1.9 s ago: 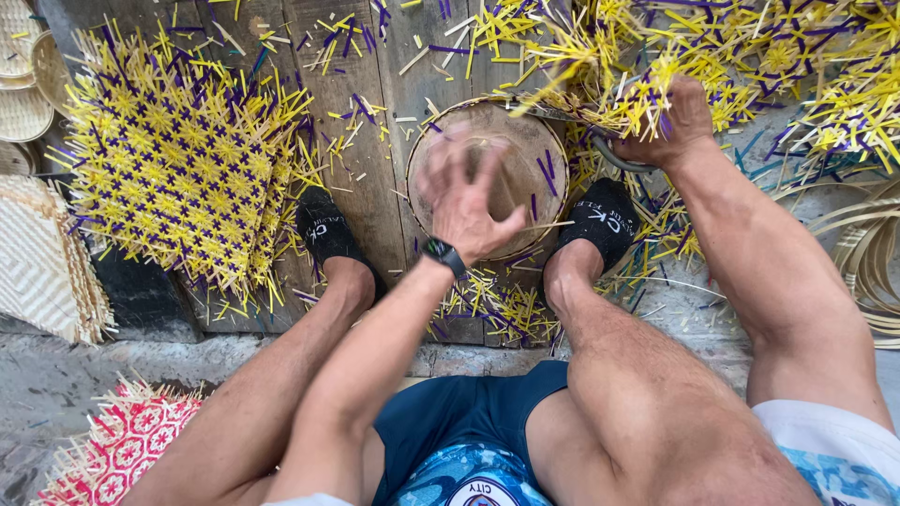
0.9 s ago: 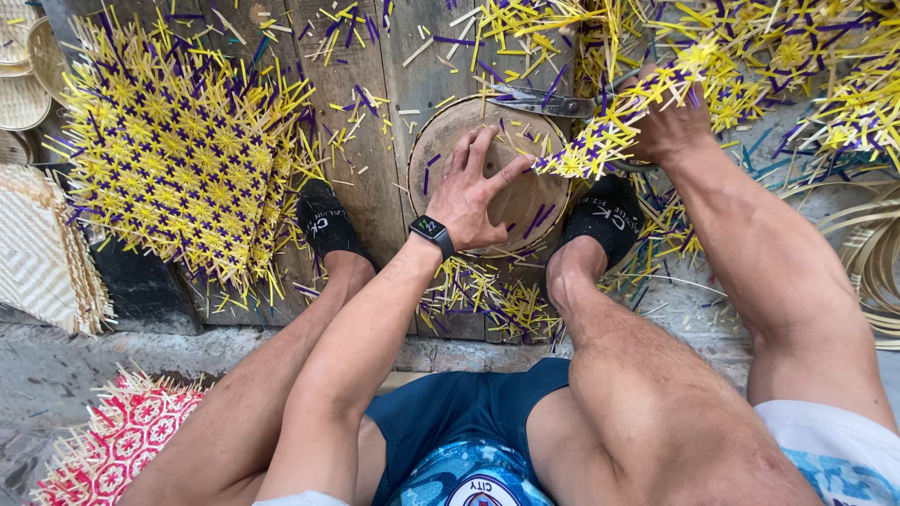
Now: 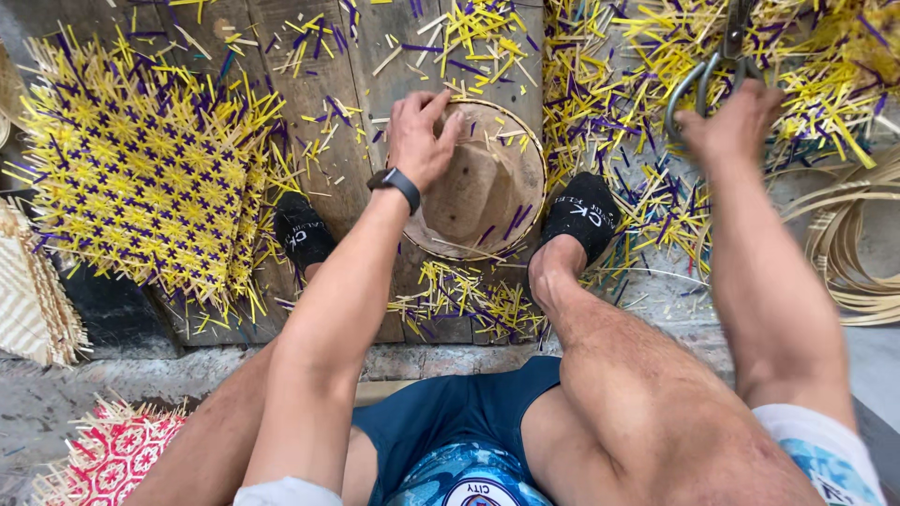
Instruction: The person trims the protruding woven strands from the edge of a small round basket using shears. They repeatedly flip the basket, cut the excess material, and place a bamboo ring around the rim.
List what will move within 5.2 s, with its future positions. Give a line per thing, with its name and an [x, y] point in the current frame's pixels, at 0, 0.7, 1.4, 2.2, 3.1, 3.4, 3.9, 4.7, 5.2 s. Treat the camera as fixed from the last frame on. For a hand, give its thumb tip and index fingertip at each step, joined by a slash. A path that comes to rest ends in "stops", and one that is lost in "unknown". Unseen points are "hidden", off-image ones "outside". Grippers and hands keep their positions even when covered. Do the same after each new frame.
round wooden mold with handle: [468, 180] [478, 176] [461, 156] [427, 259] [552, 199] [569, 193] [450, 199] [374, 239] [374, 239]
round yellow and purple woven basket: [468, 180] [469, 181] [478, 146] [500, 120] [394, 115] [388, 72] hidden hidden hidden
yellow and purple woven basket mat: [145, 171] [145, 171] [145, 171] [145, 171] [145, 171] [145, 171] [145, 171] [134, 156] [381, 83]
left hand: [462, 114]/[450, 88] [399, 134]/[392, 133] [422, 212]/[431, 203] [447, 205]/[428, 148] [333, 178]/[355, 175] [357, 144]/[370, 141] [447, 139]/[460, 144] [167, 187]/[161, 179] [407, 213]/[417, 194]
right hand: [673, 109]/[744, 79] [545, 176]/[551, 166] [532, 192]/[527, 189] [517, 158]/[529, 127] [641, 172]/[611, 148] [657, 179]/[629, 152] [596, 171]/[564, 143] [552, 164]/[541, 172] [602, 125]/[567, 123]

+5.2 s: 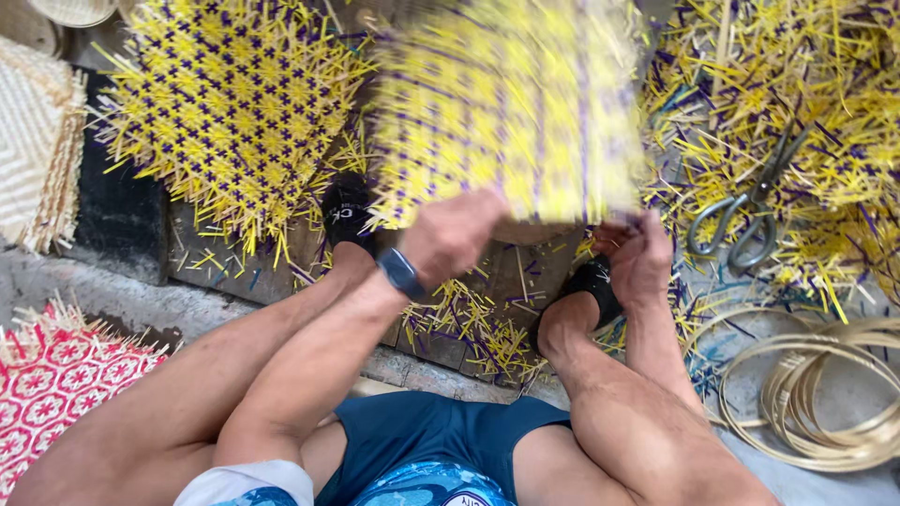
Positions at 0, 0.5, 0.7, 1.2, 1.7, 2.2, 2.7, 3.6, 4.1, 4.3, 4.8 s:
yellow and purple woven basket mat: [506, 110] [525, 160] [525, 155] [584, 140] [535, 157] [530, 155] [534, 161] [530, 140] [542, 160] stops
yellow and purple woven mat: hidden hidden hidden [268, 98] [263, 123] stops
thin bamboo ring: hidden hidden hidden hidden hidden hidden hidden [840, 412] outside outside [603, 341]
left hand: [480, 223]/[499, 209] [418, 149]/[407, 137] [402, 150]/[406, 144] [182, 135]/[167, 139] [450, 151]/[411, 115] [447, 165]/[437, 156] [488, 236]/[542, 181] [491, 238]/[531, 176] [605, 231]/[642, 182] [731, 333]/[808, 333] [501, 128]/[533, 246]
right hand: [655, 214]/[624, 203] [618, 216]/[622, 210] [629, 211]/[633, 205] [642, 203]/[646, 197] [627, 203]/[630, 189] [601, 185]/[612, 190] [601, 181]/[617, 182] [810, 359]/[821, 374] outside [898, 404]/outside [554, 330]/[580, 298]

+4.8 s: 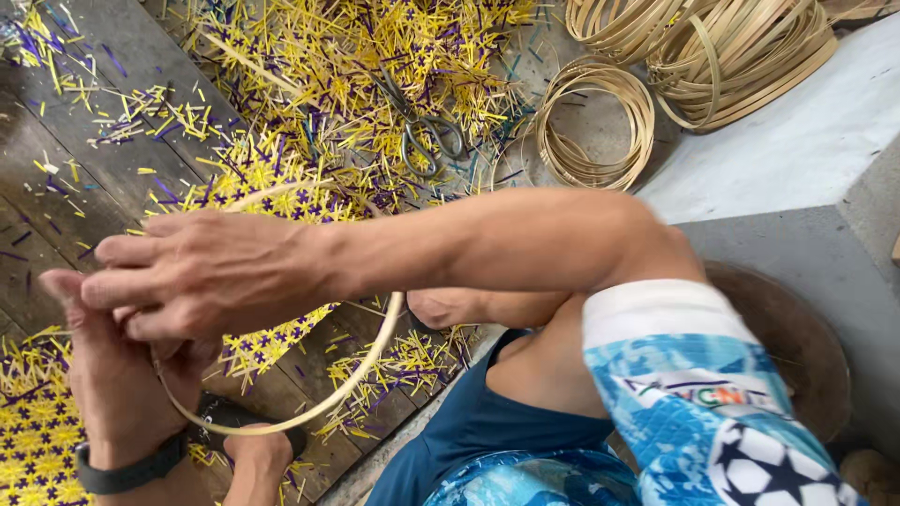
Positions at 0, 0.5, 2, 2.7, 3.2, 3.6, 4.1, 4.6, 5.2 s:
yellow and purple woven basket mat: [260, 218] [260, 218] [260, 218] [260, 218] [260, 218] [260, 218] [273, 249] [250, 253] [261, 256]
thin bamboo ring: [278, 306] [313, 312] [243, 255] [269, 261] [273, 261] [276, 262] [265, 257] [253, 251] [262, 256]
left hand: [19, 303]/[152, 319] [103, 288]/[177, 325] [170, 304]/[161, 304] [211, 300]/[196, 295] [214, 298]/[211, 298] [215, 296]/[211, 299] unknown
right hand: [176, 346]/[150, 320] [179, 303]/[180, 268] [297, 193]/[293, 187] [313, 206]/[309, 198] [312, 211]/[302, 202] [313, 212]/[307, 201] [319, 304]/[250, 277] [229, 231]/[209, 202] [252, 150]/[275, 160]

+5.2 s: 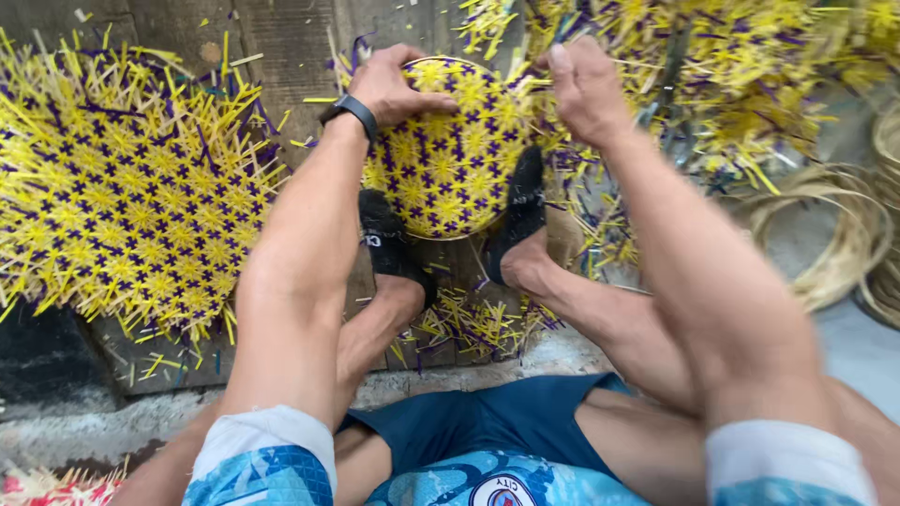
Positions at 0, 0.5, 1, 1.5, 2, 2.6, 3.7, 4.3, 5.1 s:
large metal shears: [669, 96] [669, 96] [660, 115] [614, 184] [547, 141] [521, 128] [545, 131] stops
round wooden mold with handle: hidden [458, 200] [424, 183] [450, 172] [448, 167] [454, 169] [467, 178] stops
yellow and purple woven basket mat: [443, 148] [483, 224] [433, 187] [458, 171] [455, 167] [464, 167] [481, 175] stops
thin bamboo ring: [443, 148] [461, 205] [424, 183] [450, 172] [448, 167] [454, 169] [467, 178] stops
left hand: [457, 88]/[427, 49] [447, 262]/[464, 254] [471, 216]/[420, 151] [480, 219]/[489, 147] [498, 190]/[449, 138] [492, 205]/[470, 149] [496, 206]/[444, 139] [494, 215]/[458, 143] [472, 230]/[488, 150]
right hand: [546, 40]/[544, 62] [648, 171]/[661, 158] [635, 157]/[649, 154] [599, 205]/[623, 187] [570, 165]/[583, 149] [540, 148]/[568, 122] [566, 148]/[575, 126] [582, 167]/[592, 149] [576, 146]/[589, 131]

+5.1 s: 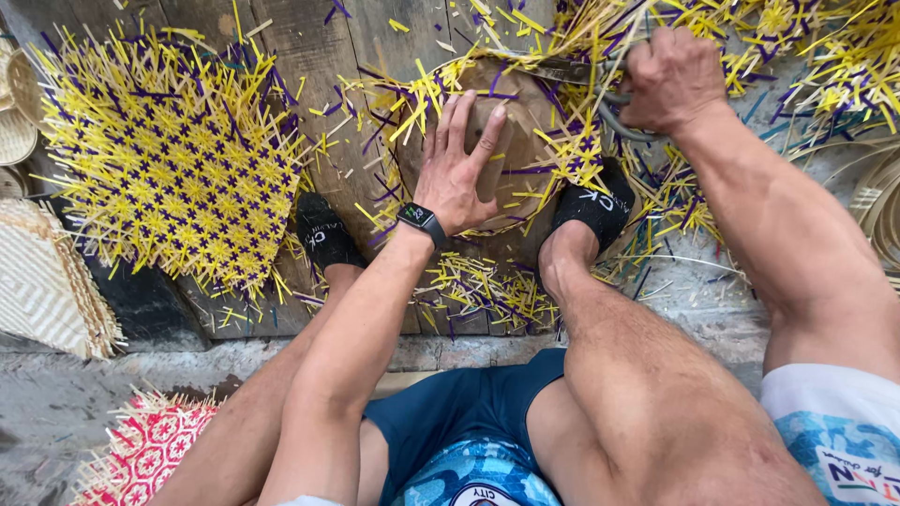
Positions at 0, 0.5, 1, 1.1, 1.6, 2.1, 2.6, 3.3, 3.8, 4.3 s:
large metal shears: [593, 76] [589, 78] [588, 66] [587, 72] [589, 76] [592, 76] [565, 74] [587, 74] [556, 78] [554, 74]
left hand: [495, 197]/[501, 107] [516, 177]/[458, 96] [522, 133]/[455, 107] [521, 133]/[463, 105] [528, 162]/[497, 108] [528, 188]/[520, 124] [509, 214]/[525, 152] [514, 176]/[483, 99] [502, 201]/[518, 126] [510, 192]/[473, 112]
right hand: [628, 89]/[644, 69] [622, 80]/[630, 55] [606, 99]/[636, 56] [609, 111]/[637, 67] [627, 90]/[639, 68] [626, 80]/[642, 47] [617, 59]/[630, 44] [633, 74]/[643, 62] [620, 79]/[636, 72] [605, 85]/[627, 65]

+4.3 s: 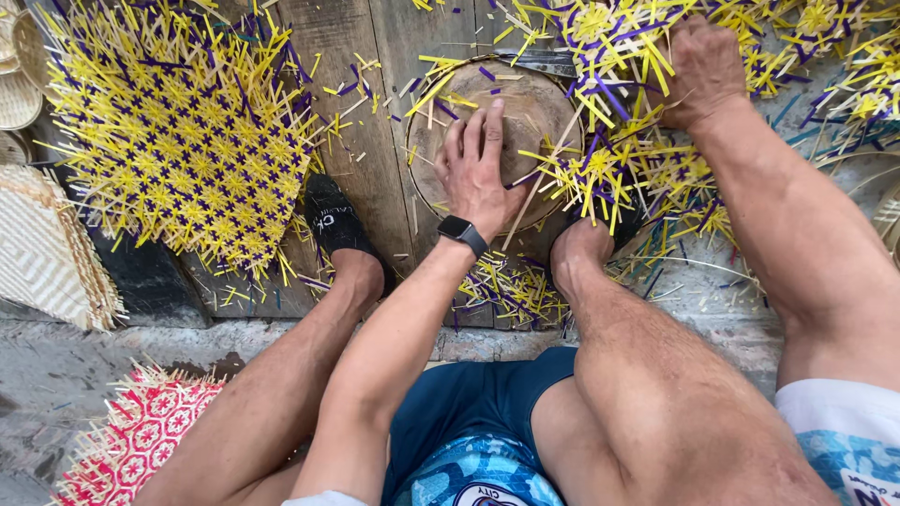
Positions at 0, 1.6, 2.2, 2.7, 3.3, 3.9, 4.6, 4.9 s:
large metal shears: [579, 65] hidden [712, 35] stops
round wooden mold with handle: [495, 146] [492, 151] [506, 154] [507, 151] [503, 147] [504, 120] [552, 105] [596, 143]
yellow and purple woven basket mat: [495, 146] [492, 151] [506, 154] [507, 151] [503, 147] [504, 120] [536, 91] [422, 88]
thin bamboo ring: [495, 146] [492, 151] [506, 154] [507, 151] [503, 147] [504, 120] [546, 96] [422, 88]
left hand: [527, 185]/[495, 100] [513, 165]/[505, 99] [533, 62]/[516, 53] [450, 75]/[437, 67] [419, 133]/[414, 130] [465, 191]/[466, 183] [502, 165]/[480, 106] [325, 114]/[358, 98]

